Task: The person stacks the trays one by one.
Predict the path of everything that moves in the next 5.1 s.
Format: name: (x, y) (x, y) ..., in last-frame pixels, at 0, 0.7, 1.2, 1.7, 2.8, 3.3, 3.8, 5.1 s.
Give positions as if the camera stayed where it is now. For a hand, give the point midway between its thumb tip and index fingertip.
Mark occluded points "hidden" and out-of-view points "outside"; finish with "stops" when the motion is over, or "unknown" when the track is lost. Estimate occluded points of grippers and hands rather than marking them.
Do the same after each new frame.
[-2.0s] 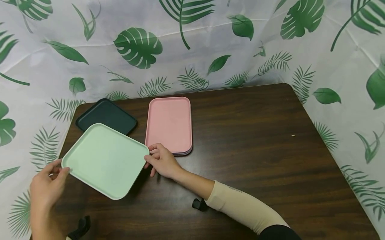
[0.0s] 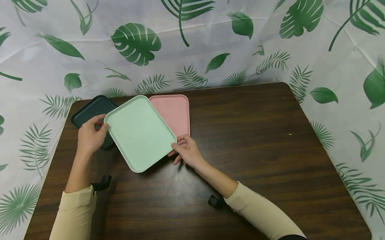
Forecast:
light green tray: (140, 133) (146, 129) (153, 127) (159, 125) (164, 122) stops
left hand: (108, 118) (118, 111) (129, 105) (136, 101) (147, 99) (149, 99) (149, 100) (148, 107)
right hand: (175, 144) (177, 145) (181, 147) (183, 147) (187, 146) stops

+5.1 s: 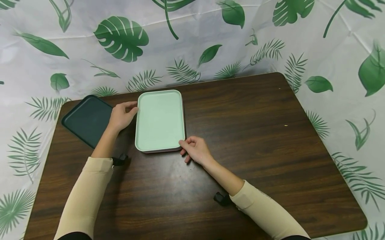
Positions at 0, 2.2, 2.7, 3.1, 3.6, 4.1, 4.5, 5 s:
left hand: (139, 105) (88, 142) unknown
right hand: (183, 145) (125, 106) (121, 106) (117, 110) (115, 111) (116, 113) (117, 116) (117, 116)

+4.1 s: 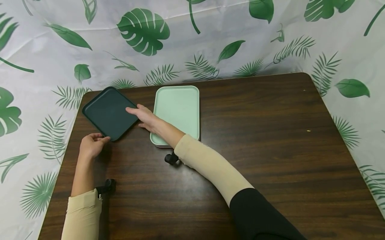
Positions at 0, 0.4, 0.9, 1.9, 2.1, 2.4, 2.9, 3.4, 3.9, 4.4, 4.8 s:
dark green tray: (112, 113) (111, 114) (106, 112) (113, 105) (119, 104) (131, 104) (152, 106) (166, 107) (174, 109) stops
left hand: (108, 136) (106, 137) (100, 138) (102, 135) (107, 134) (116, 133) (133, 132) (143, 130) (150, 130) (151, 130) (153, 128)
right hand: (133, 106) (135, 110) (135, 110) (146, 111) (153, 112) (164, 115) (183, 123) (194, 129) (199, 133) stops

